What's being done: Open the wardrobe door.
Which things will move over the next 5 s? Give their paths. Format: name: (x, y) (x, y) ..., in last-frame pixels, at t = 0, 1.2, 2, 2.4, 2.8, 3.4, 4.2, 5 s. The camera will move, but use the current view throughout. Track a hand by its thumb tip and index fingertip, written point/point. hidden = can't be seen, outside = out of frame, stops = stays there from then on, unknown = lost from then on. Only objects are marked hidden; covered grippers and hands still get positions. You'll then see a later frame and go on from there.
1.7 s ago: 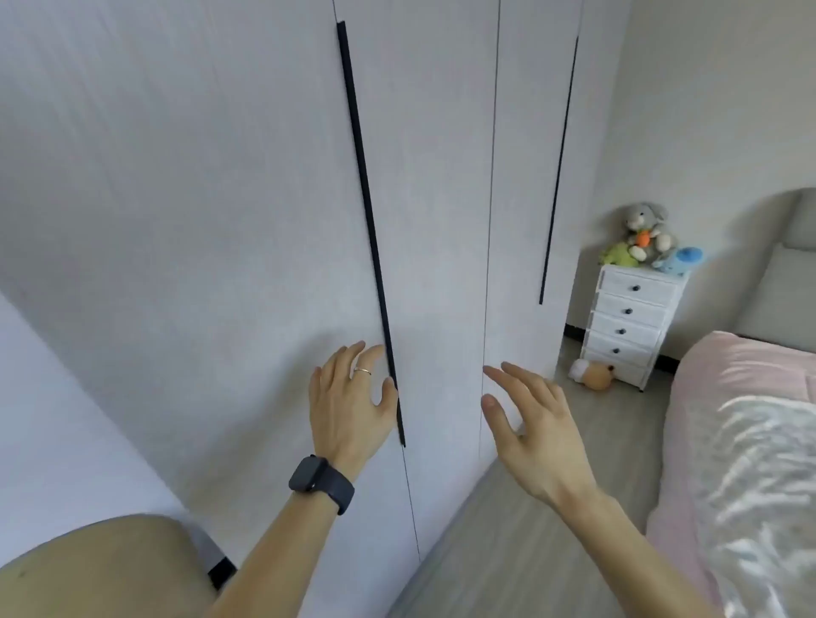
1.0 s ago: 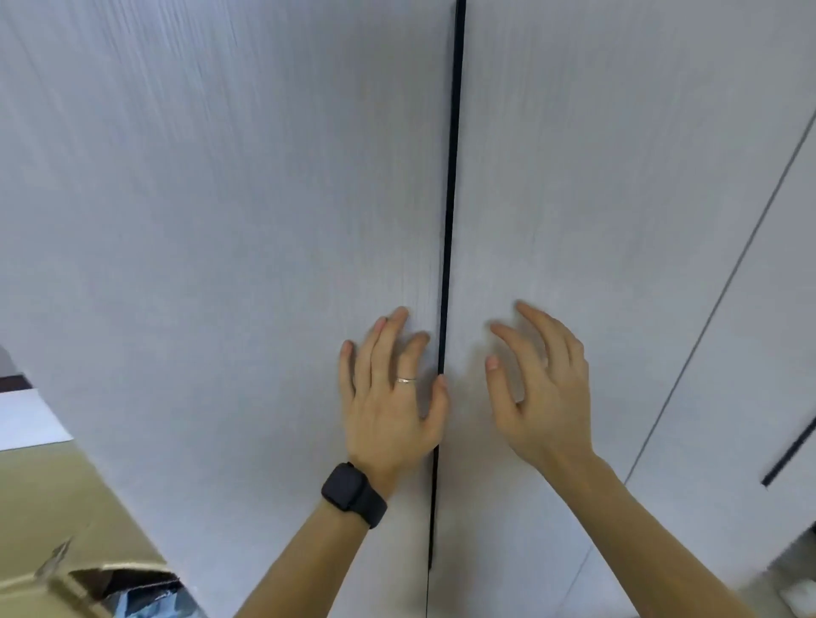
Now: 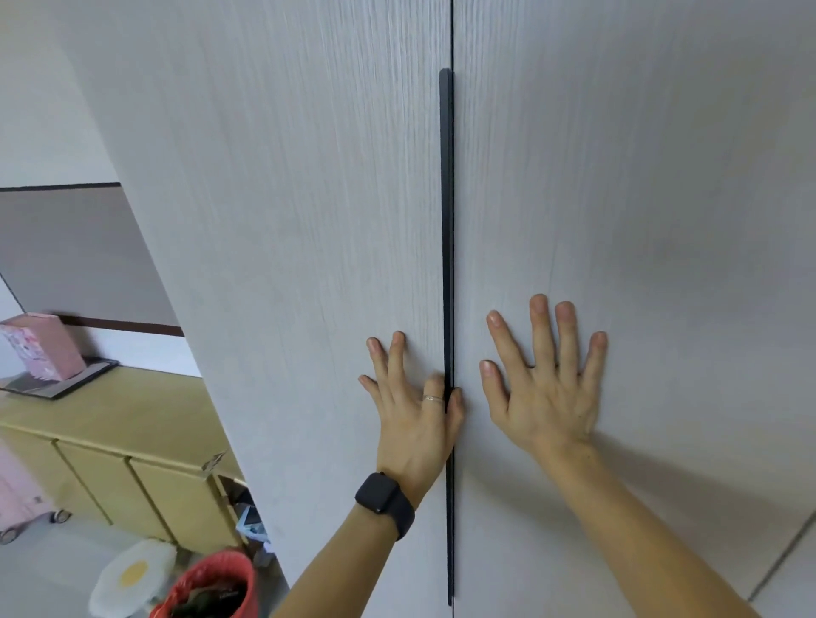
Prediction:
wardrobe door with long black handle: (306, 293) (249, 473) (100, 376) (74, 346) (64, 413) stops
plain wardrobe door without handle: (637, 293) (637, 293) (637, 293) (637, 293) (637, 293) (637, 293) (672, 236) outside
left hand: (452, 391)/(440, 394) outside/(232, 603) outside outside outside (446, 437)/(436, 392) (467, 326)/(462, 310) outside
right hand: (490, 359)/(501, 314) outside outside outside outside (581, 427)/(587, 366) (550, 382)/(594, 298) outside

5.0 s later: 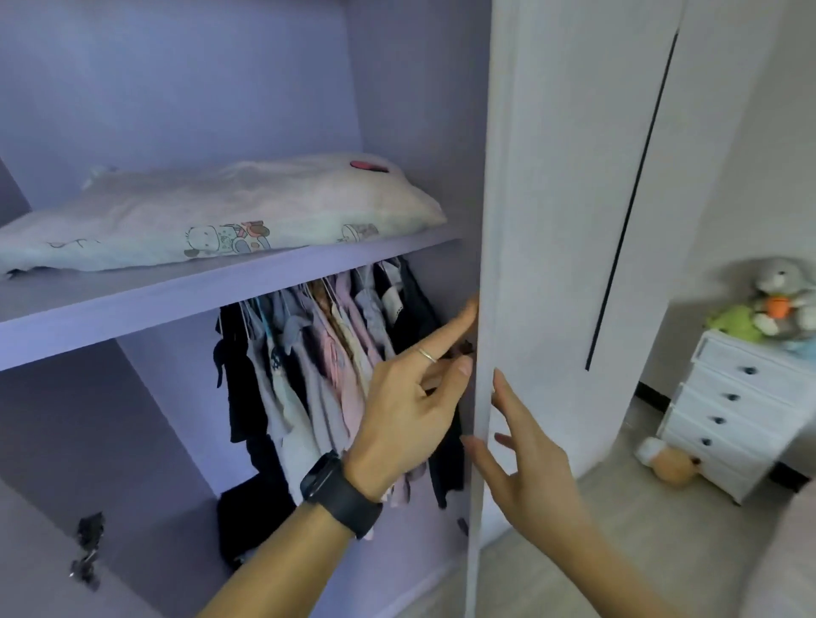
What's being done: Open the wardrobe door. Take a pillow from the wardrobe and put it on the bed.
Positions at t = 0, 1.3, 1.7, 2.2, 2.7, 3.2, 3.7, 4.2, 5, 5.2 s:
plain wardrobe door without handle: (491, 306) (625, 218) (512, 169) stops
pink pillow with strawberry patch: (236, 210) (236, 210) (236, 210) (236, 210) (236, 210) (276, 198) (282, 201) (290, 197) (331, 234) (333, 241)
left hand: (464, 363)/(475, 302) (647, 373)/(682, 308) (627, 368)/(661, 322) (397, 383)/(398, 353) (210, 226)/(177, 211) (207, 162)/(151, 180) (215, 191)/(200, 192) (223, 181)/(160, 188) (233, 224)/(173, 207) (241, 225)/(185, 209)
right hand: (466, 440)/(495, 370) (717, 379)/(774, 324) (715, 410)/(752, 353) (472, 398)/(468, 373) (306, 195)/(298, 173) (250, 144)/(253, 136) (237, 169)/(246, 163) (253, 130)/(262, 126) (336, 210)/(357, 152) (340, 210)/(356, 160)

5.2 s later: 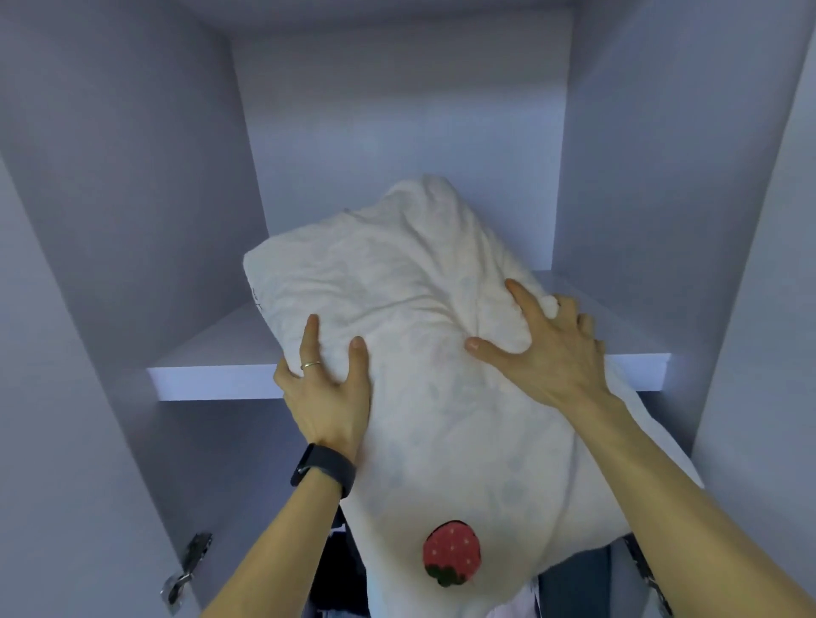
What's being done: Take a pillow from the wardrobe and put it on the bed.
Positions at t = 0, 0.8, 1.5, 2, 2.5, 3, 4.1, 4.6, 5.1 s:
pink pillow with strawberry patch: (440, 389) (743, 454) hidden hidden hidden hidden hidden hidden hidden
left hand: (359, 337)/(316, 312) (588, 441)/(537, 357) unknown
right hand: (471, 339)/(515, 277) outside unknown

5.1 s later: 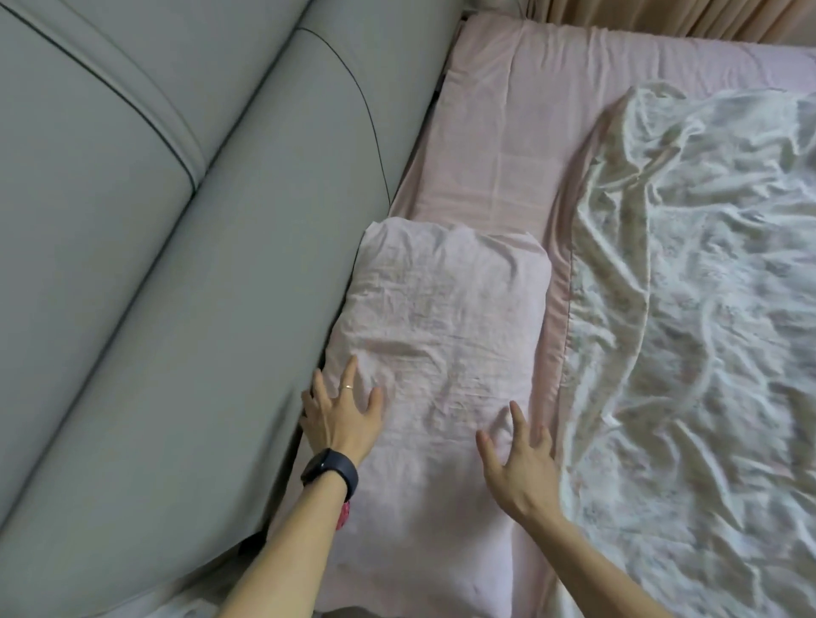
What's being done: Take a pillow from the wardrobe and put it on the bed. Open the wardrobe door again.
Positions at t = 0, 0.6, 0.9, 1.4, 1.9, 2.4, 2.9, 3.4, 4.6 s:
pink pillow with strawberry patch: (433, 408) (417, 389) (428, 342) (426, 379) (432, 366) (432, 366) (432, 366) (432, 366) hidden
left hand: (378, 388)/(353, 358) (316, 367)/(320, 355) (302, 311)/(303, 301) (336, 382)/(335, 367) (371, 359)/(349, 333) (377, 363)/(362, 333) (371, 465)/(361, 441) outside unknown
right hand: (480, 434)/(513, 401) (488, 417)/(514, 381) (518, 354)/(543, 317) (495, 418)/(521, 404) (485, 343)/(520, 322) (464, 339)/(496, 304) (446, 475)/(443, 431) outside unknown

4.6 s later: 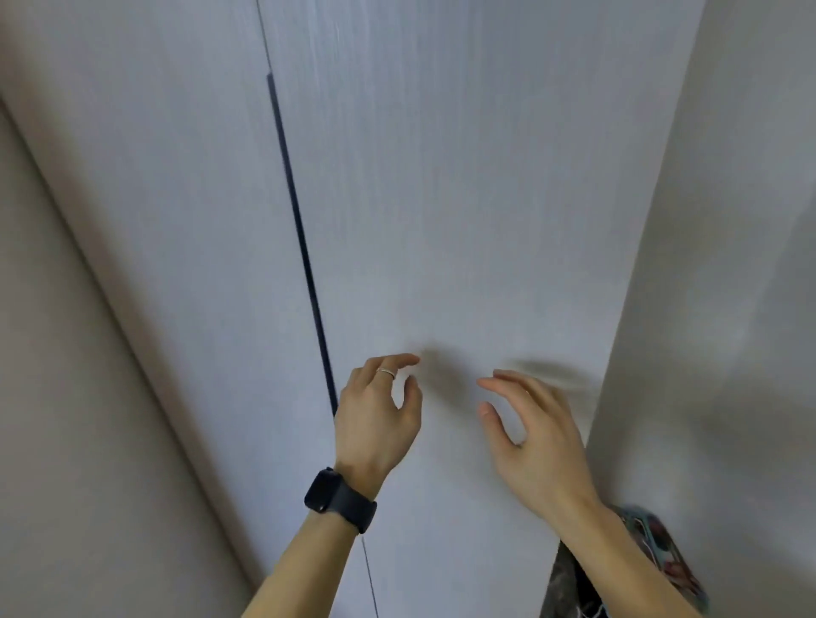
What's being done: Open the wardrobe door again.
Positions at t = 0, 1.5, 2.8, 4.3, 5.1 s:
wardrobe door with long black handle: (210, 268) (170, 230) outside outside outside
plain wardrobe door without handle: (478, 268) (478, 268) (478, 268) (478, 268) (366, 320)
left hand: (408, 378)/(415, 357) (300, 344)/(291, 345) outside (312, 376)/(306, 342) (319, 382)/(327, 384)
right hand: (484, 410)/(479, 385) (365, 330)/(361, 280) outside (384, 389)/(383, 351) (349, 434)/(397, 376)

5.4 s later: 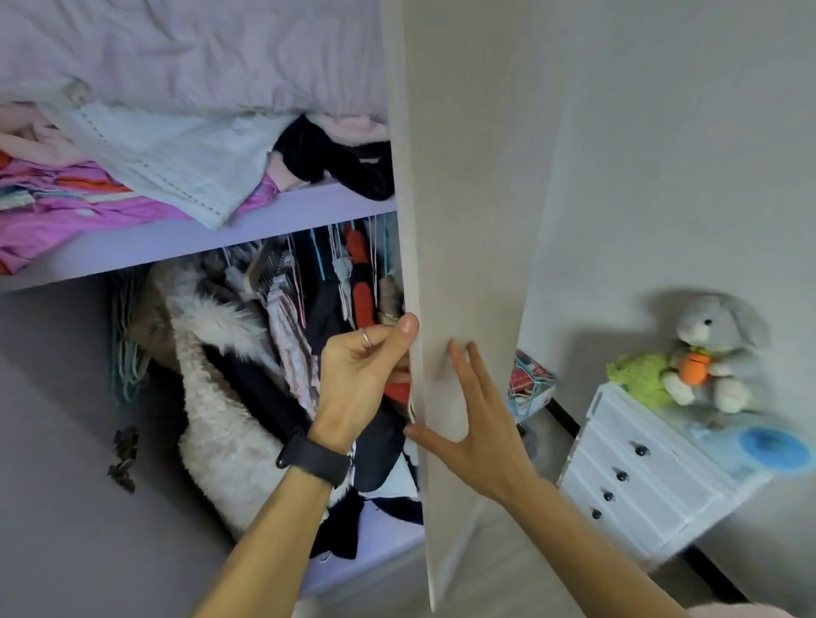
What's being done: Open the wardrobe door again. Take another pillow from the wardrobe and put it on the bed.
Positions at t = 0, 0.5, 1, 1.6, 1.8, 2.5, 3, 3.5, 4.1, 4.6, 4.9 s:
plain wardrobe door without handle: (462, 268) (660, 255) (676, 257) (641, 111) (641, 111) hidden hidden hidden hidden hidden hidden
pale pillow with bow patch: (191, 51) (191, 51) (191, 51) (191, 51) (191, 51) outside outside outside outside hidden hidden
left hand: (411, 316)/(425, 339) (628, 382)/(667, 322) (658, 393)/(704, 331) (362, 210)/(338, 181) (273, 112)/(228, 100) outside/(93, 26) outside outside unknown
right hand: (409, 429)/(457, 342) (659, 456)/(728, 407) (738, 450)/(814, 394) (431, 211)/(435, 181) (354, 88)/(356, 49) outside outside outside outside unknown

